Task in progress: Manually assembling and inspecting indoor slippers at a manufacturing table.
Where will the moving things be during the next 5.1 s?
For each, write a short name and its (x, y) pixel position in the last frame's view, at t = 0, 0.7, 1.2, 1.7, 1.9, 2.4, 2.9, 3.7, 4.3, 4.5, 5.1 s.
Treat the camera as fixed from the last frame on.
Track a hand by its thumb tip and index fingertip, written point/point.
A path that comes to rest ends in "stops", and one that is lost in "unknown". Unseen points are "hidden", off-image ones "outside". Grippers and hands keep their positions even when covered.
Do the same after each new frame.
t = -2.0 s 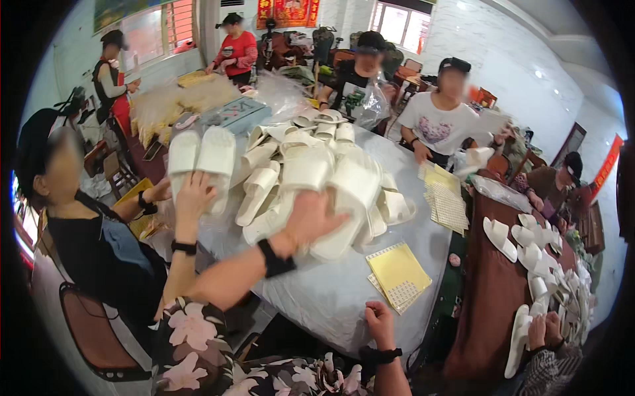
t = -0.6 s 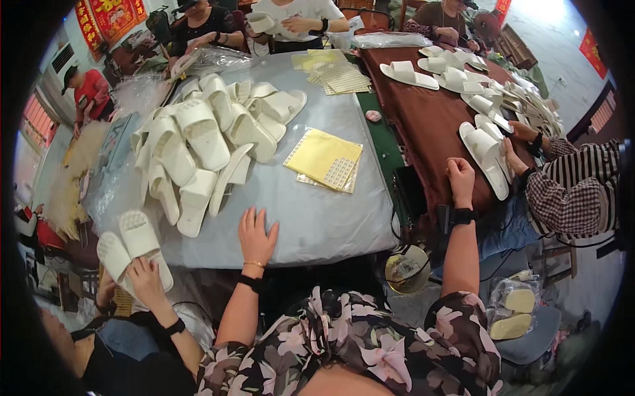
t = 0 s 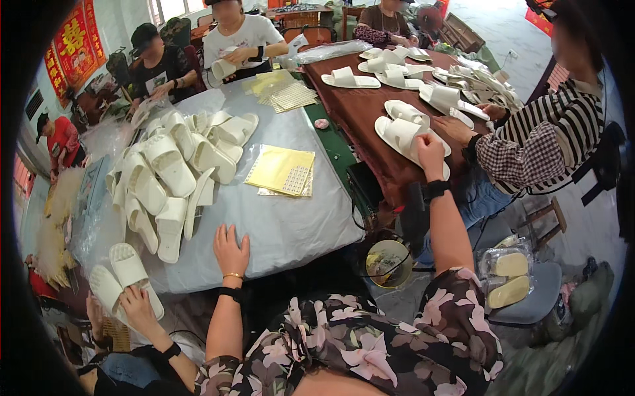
white slide slipper: (407, 143) (395, 133) (251, 232) (219, 246) stops
white slide slipper: (410, 117) (404, 107) (235, 193) (241, 210) (246, 211) (246, 215) stops
left hand: (245, 238)/(232, 226) (247, 242)/(233, 230) (236, 242)/(226, 232) (266, 260)/(246, 239) (259, 251)/(243, 229) (283, 252)/(268, 231) unknown
right hand: (418, 138)/(418, 137) (415, 127)/(416, 127) (291, 212)/(287, 204) (287, 215)/(281, 194) (295, 234)/(282, 208) (296, 213)/(288, 199) (296, 191)/(292, 186) stops

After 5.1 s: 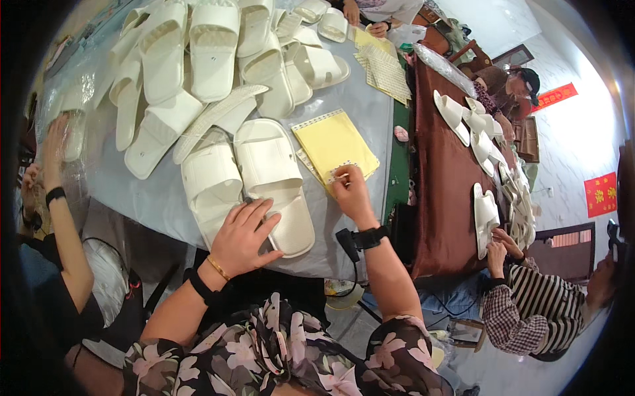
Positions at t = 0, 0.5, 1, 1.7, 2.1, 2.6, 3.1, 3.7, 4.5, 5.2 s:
white slide slipper: (213, 188) (213, 188) (213, 188) (213, 188) (213, 188) (217, 194) (229, 198) (224, 189) (193, 72) (141, 24)
white slide slipper: (275, 186) (275, 186) (275, 186) (275, 186) (275, 186) (274, 189) (281, 185) (277, 183) (244, 120) (222, 2)
left hand: (280, 253)/(276, 217) (282, 254)/(280, 216) (283, 252)/(282, 212) (282, 252)/(283, 211) (283, 251)/(280, 215) (255, 236)/(253, 222) (269, 200)/(247, 181) (264, 182)/(244, 184) (230, 104)/(220, 77) (213, 131)/(218, 96)
right hand: (334, 184)/(337, 175) (300, 217)/(297, 210) (294, 213)/(292, 207) (288, 204)/(294, 197) (293, 200)/(298, 197) (289, 206)/(296, 205) (301, 211)/(306, 209) (295, 211)/(306, 194) (305, 208)/(306, 207) (304, 212)/(304, 213)

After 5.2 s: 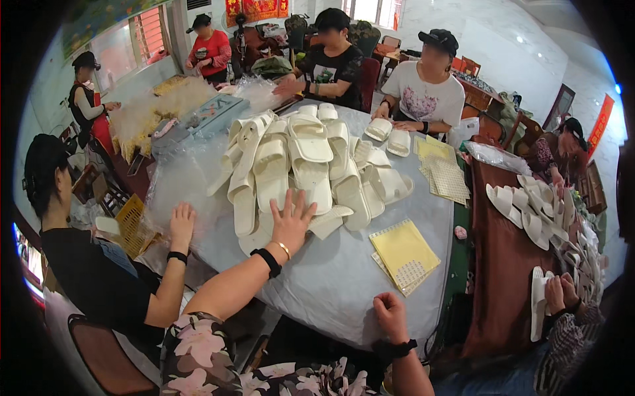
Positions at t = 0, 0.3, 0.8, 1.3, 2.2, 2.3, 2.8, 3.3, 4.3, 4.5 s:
left hand: (309, 231)/(314, 206) (290, 204)/(304, 188) (281, 231)/(292, 197) (310, 292)/(315, 265) (198, 215)/(195, 202) (204, 201)/(202, 192) (200, 189)/(199, 180) (243, 171)/(242, 160) (272, 166)/(271, 154) (269, 164)/(268, 152)
right hand: (375, 299)/(376, 301) (377, 299)/(377, 300) (385, 298)/(383, 299) (479, 301)/(475, 301) (511, 302)/(507, 307) (513, 302)/(509, 310) (510, 305)/(505, 313) (508, 323)/(505, 327) (510, 302)/(508, 307) (515, 306)/(511, 309)

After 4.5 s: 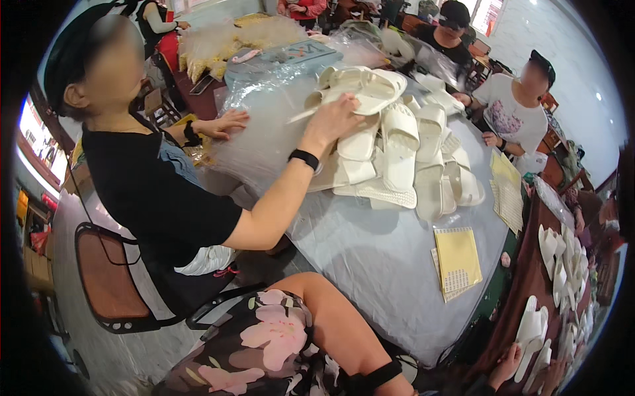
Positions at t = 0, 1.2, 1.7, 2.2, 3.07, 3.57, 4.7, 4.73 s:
white slipper with quilted footbed: (527, 335) (525, 324) (524, 320) (469, 299) (367, 260) (364, 255) stops
white slipper with quilted footbed: (540, 329) (540, 326) (539, 322) (489, 290) (407, 269) stops
left hand: (351, 123)/(353, 111) (317, 196)/(344, 202) (335, 230)/(369, 224) (375, 242)/(409, 208) (379, 309)/(396, 286) (382, 305)/(393, 282) stops
right hand: (517, 345)/(513, 347) (525, 346)/(522, 347) (531, 332)/(531, 332) (489, 308)/(491, 306) (406, 299)/(418, 287) (444, 276)/(447, 270) stops

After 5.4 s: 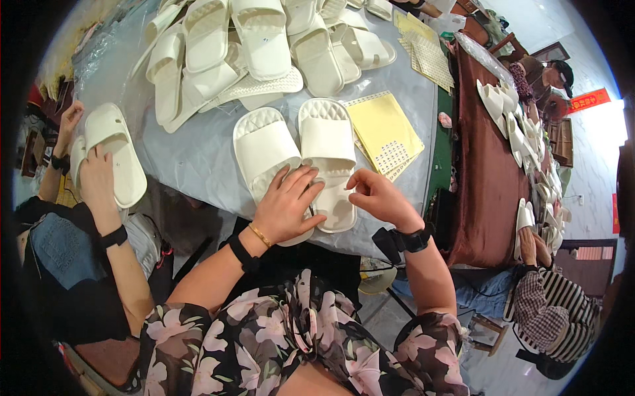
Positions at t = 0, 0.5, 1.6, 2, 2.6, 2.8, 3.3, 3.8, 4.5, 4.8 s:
white slipper with quilted footbed: (270, 168) (270, 168) (270, 168) (270, 168) (271, 168) (269, 166) (268, 166) (267, 164) (186, 44) (172, 18)
white slipper with quilted footbed: (327, 163) (327, 163) (327, 163) (327, 163) (328, 165) (323, 162) (324, 164) (322, 164) (270, 39) outside
left hand: (321, 216)/(322, 184) (323, 217)/(323, 184) (324, 218)/(330, 189) (324, 216)/(327, 187) (325, 197)/(310, 170) (324, 189)/(301, 152) (320, 186)/(309, 148) (321, 178)/(303, 154) (267, 53)/(239, 21) (239, 10)/outside
right hand: (353, 195)/(352, 188) (343, 191)/(338, 185) (339, 177)/(349, 179) (352, 180)/(359, 180) (335, 207)/(338, 205) (335, 206)/(337, 204) (326, 200)/(343, 181) (328, 201)/(342, 184) (342, 197)/(346, 188) (341, 194)/(343, 186)

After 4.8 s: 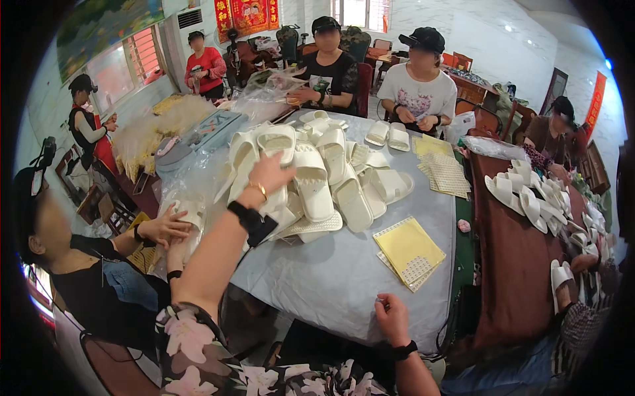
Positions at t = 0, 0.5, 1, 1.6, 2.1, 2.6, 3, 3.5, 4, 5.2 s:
yellow sticker sheets: (409, 252) (409, 252) (409, 252) (409, 252) (409, 252) (409, 252) (409, 252) (409, 249) (420, 262) (444, 264)
left hand: (291, 167)/(281, 149) (394, 364)/(420, 355) (290, 299)/(302, 285) (205, 250)/(204, 237) (212, 248)/(206, 236) (181, 239)/(182, 237) (375, 343)/(375, 338) (323, 299)/(324, 286) stops
right hand: (377, 303)/(379, 297) (378, 305)/(380, 299) (380, 303)/(381, 298) (379, 301)/(381, 299) (379, 303)/(381, 300) (377, 304)/(379, 301) (392, 298)/(395, 292) (406, 285)/(409, 273) (424, 301)/(430, 285) (449, 292)/(453, 278)

